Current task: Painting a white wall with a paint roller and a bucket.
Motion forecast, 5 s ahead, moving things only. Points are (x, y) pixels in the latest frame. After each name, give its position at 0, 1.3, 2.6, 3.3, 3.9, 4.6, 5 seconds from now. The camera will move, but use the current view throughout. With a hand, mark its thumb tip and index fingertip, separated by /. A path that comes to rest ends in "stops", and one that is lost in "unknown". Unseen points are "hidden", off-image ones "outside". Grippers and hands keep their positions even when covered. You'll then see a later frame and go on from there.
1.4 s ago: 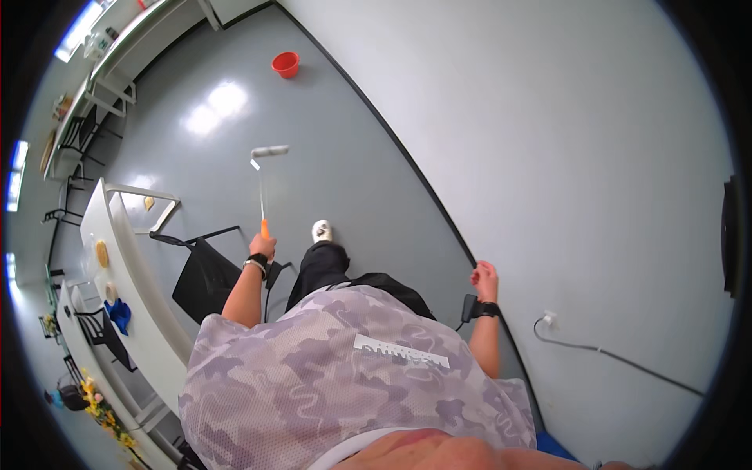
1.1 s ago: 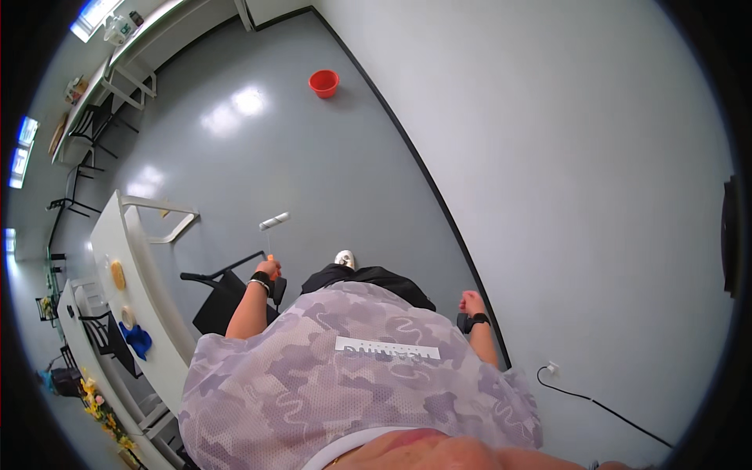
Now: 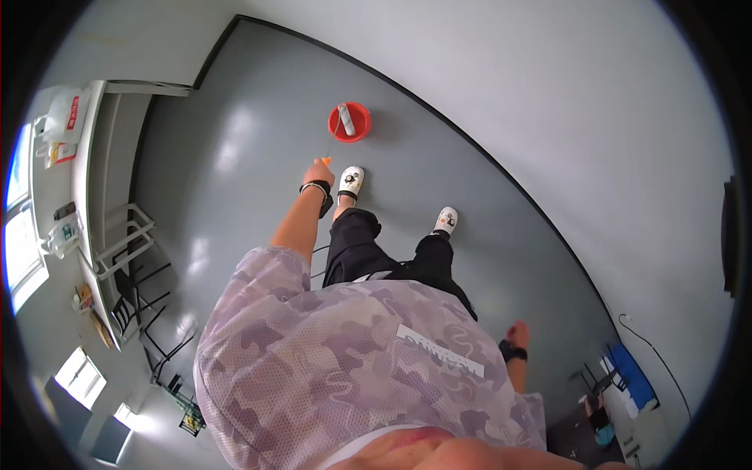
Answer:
paint roller with orange handle: (336, 134) (344, 138) (330, 113) (314, 128) (330, 159) (336, 193) (329, 209)
red plastic bucket: (349, 122) (349, 122) (349, 122) (349, 122) (349, 122) (336, 146) (326, 165)
left hand: (327, 172)/(321, 167) (339, 163)/(334, 168) (314, 136)/(310, 137) (284, 161)/(284, 158) (301, 215)/(301, 199) (319, 245)/(318, 231) (319, 258)/(316, 244)
right hand: (512, 330)/(512, 328) (399, 382)/(399, 380) (419, 342)/(419, 339) (425, 324)/(425, 321) (438, 313)/(439, 310) (465, 325)/(464, 322) (462, 316)/(462, 313)

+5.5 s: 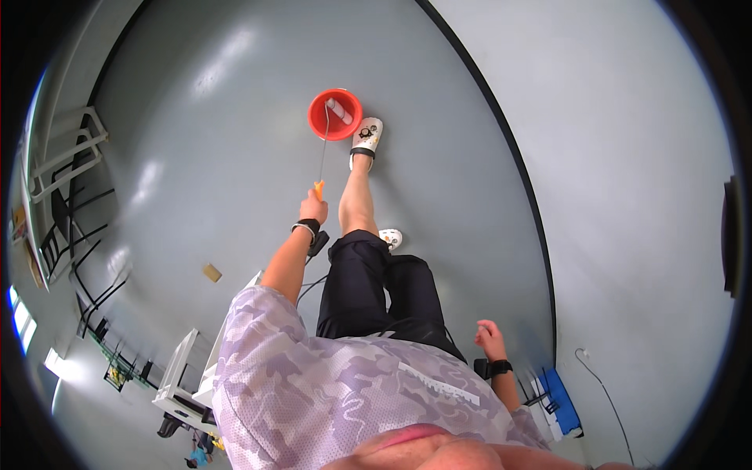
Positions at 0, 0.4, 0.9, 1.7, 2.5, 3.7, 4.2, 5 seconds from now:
paint roller with orange handle: (324, 147) (321, 150) (334, 145) (537, 214) (567, 355) (562, 363) (559, 365) (559, 359)
left hand: (318, 205)/(313, 197) (309, 192)/(310, 185) (317, 142)/(316, 154) (516, 204)/(509, 205) (573, 347)/(574, 345) (570, 361)/(571, 357) stops
right hand: (482, 329)/(480, 324) (483, 337)/(482, 332) (455, 366)/(453, 365) (437, 382)/(434, 378) (445, 388)/(444, 385) (497, 396)/(495, 394) (504, 400)/(503, 398) (506, 399)/(505, 397)

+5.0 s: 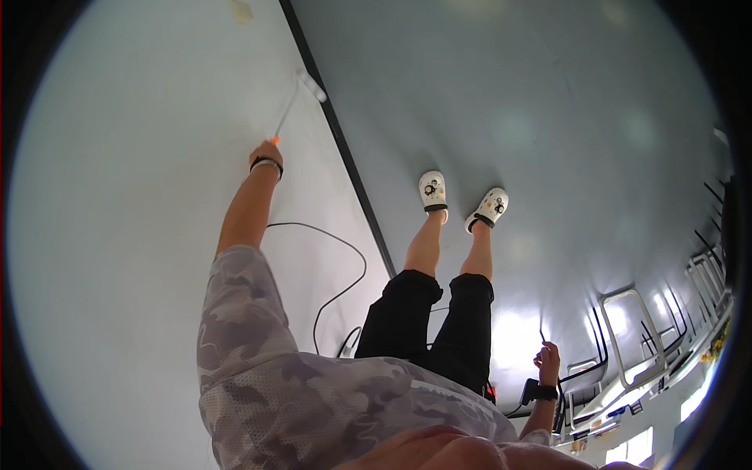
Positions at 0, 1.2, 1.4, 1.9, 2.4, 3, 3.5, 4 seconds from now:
paint roller with orange handle: (289, 108) (297, 137) (340, 236) (334, 188) (328, 194) (333, 202) (345, 203) (355, 202)
left hand: (266, 152)/(262, 148) (272, 186)/(268, 183) (297, 249)/(294, 243) (312, 231)/(312, 223) (318, 239)/(314, 238) (318, 245)/(313, 243) (330, 236)/(324, 233) (323, 227)/(316, 222)
right hand: (543, 348)/(543, 342) (532, 343)/(531, 338) (524, 344)/(524, 338) (529, 348)/(528, 343) (535, 355)/(534, 351) (528, 364)/(527, 360) (524, 367)/(523, 363) (523, 359)/(522, 355)

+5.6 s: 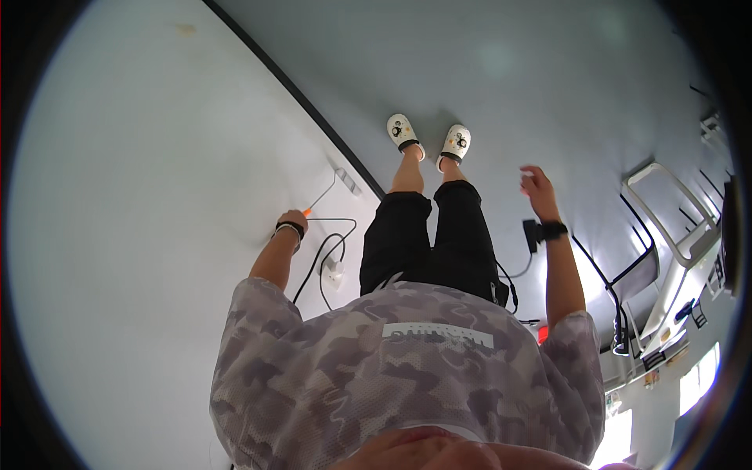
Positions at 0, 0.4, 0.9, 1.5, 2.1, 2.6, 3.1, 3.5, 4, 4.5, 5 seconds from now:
paint roller with orange handle: (325, 192) (336, 150) (330, 141) (310, 135) (316, 139) (313, 142) (316, 140) (312, 138) (306, 139) (304, 142) (312, 147)
left hand: (299, 218)/(294, 217) (317, 207)/(313, 197) (336, 184)/(337, 188) (327, 164)/(338, 169) (344, 177)/(347, 179) (344, 183)/(345, 181) (345, 186)/(341, 182) (342, 186)/(337, 178) (331, 183)/(332, 181) (322, 181)/(329, 181) (328, 186)/(331, 188)
right hand: (527, 182)/(524, 176) (348, 184)/(360, 193) (325, 178)/(330, 183) (324, 167)/(331, 175) (338, 189)/(341, 188) (334, 193)/(338, 192) (342, 197)/(341, 192) (328, 188)/(334, 185) (328, 194)/(331, 190) (325, 196)/(327, 192) (327, 200)/(331, 199)

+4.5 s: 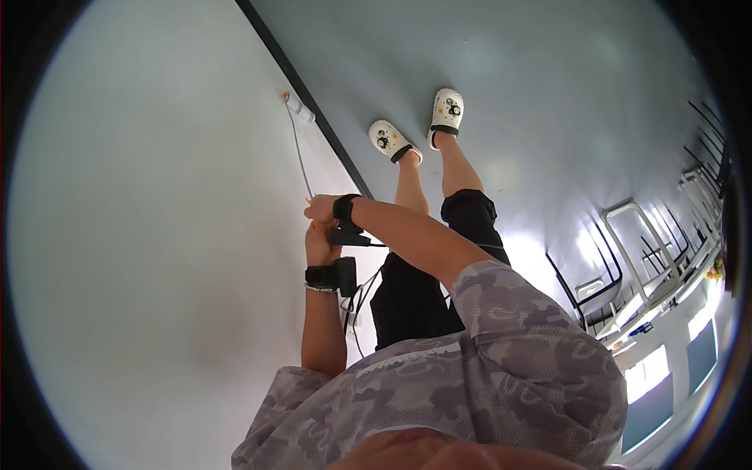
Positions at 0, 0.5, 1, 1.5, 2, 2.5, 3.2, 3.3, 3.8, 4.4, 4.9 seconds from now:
paint roller with orange handle: (298, 154) (308, 161) (315, 181) (314, 182) (321, 174) (312, 145) (341, 213) (342, 212) (310, 186) (302, 179) (292, 188)
left hand: (329, 219)/(337, 218) (336, 226)/(339, 227) (342, 250)/(343, 245) (343, 242)/(350, 245) (342, 235)/(347, 238) (342, 223)/(340, 219) (356, 262)/(358, 260) (353, 258)/(356, 254) (319, 238)/(311, 248) (321, 246)/(315, 253) (315, 225)/(316, 229)
right hand: (324, 230)/(324, 222) (325, 234)/(328, 231) (336, 254)/(336, 248) (338, 254)/(337, 246) (330, 241)/(338, 234) (321, 220)/(326, 217) (337, 259)/(347, 263) (336, 251)/(348, 258) (446, 352)/(441, 341) (517, 340)/(509, 323) (477, 318)/(491, 278)

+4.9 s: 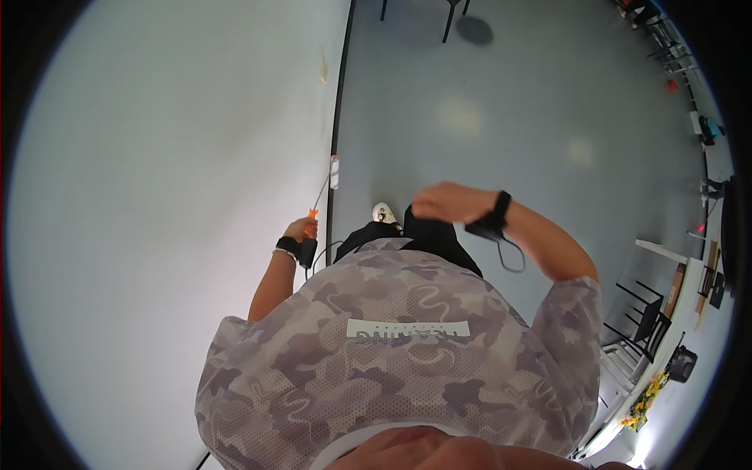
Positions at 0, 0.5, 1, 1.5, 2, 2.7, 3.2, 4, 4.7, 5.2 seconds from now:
paint roller with orange handle: (322, 192) (311, 172) (303, 184) (299, 183) (292, 180) (288, 176) (282, 175) (295, 139) (313, 69) (305, 68)
left hand: (315, 220)/(313, 224) (314, 205)/(314, 210) (296, 225)/(295, 228) (287, 223)/(287, 226) (276, 229)/(278, 233) (265, 215)/(270, 218) (259, 243)/(261, 247) (284, 178)/(287, 180) (306, 109)/(302, 114) (294, 103)/(289, 106)
right hand: (420, 211)/(426, 210) (309, 190)/(319, 208) (287, 227)/(289, 228) (275, 234)/(277, 232) (264, 241)/(268, 238) (253, 229)/(256, 229) (244, 233)/(255, 236) (268, 190)/(273, 191) (286, 113)/(284, 123) (276, 118)/(281, 118)

